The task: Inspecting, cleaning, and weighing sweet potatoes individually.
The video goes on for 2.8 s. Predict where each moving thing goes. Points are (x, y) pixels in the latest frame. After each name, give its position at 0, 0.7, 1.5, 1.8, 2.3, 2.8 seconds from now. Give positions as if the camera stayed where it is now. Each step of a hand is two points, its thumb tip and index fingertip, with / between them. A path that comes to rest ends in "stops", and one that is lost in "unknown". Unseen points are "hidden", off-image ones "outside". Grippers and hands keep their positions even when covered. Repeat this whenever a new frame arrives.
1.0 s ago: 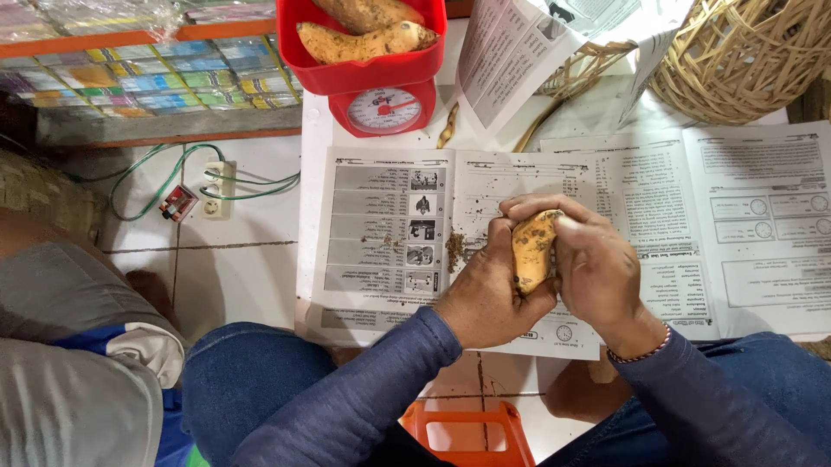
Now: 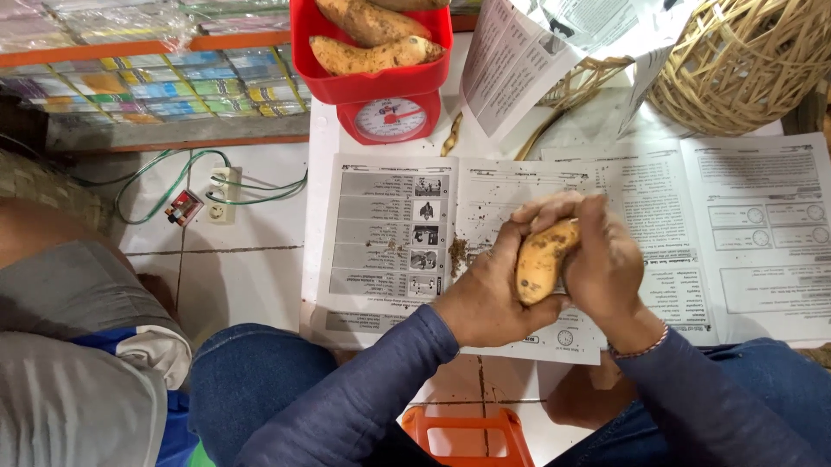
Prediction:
curved yellow-orange sweet potato: (541, 258) (524, 240) (530, 239) (538, 244) (545, 213) outside
left hand: (561, 302)/(541, 232) (544, 278)/(522, 219) (538, 246)/(540, 222) (542, 279)/(542, 226) (506, 222)/(532, 248) (543, 327)/(541, 296)
right hand: (601, 192)/(531, 222) (543, 258)/(523, 200) (561, 224)/(528, 190) (544, 210)/(531, 211) (560, 210)/(566, 150) (369, 18)/outside

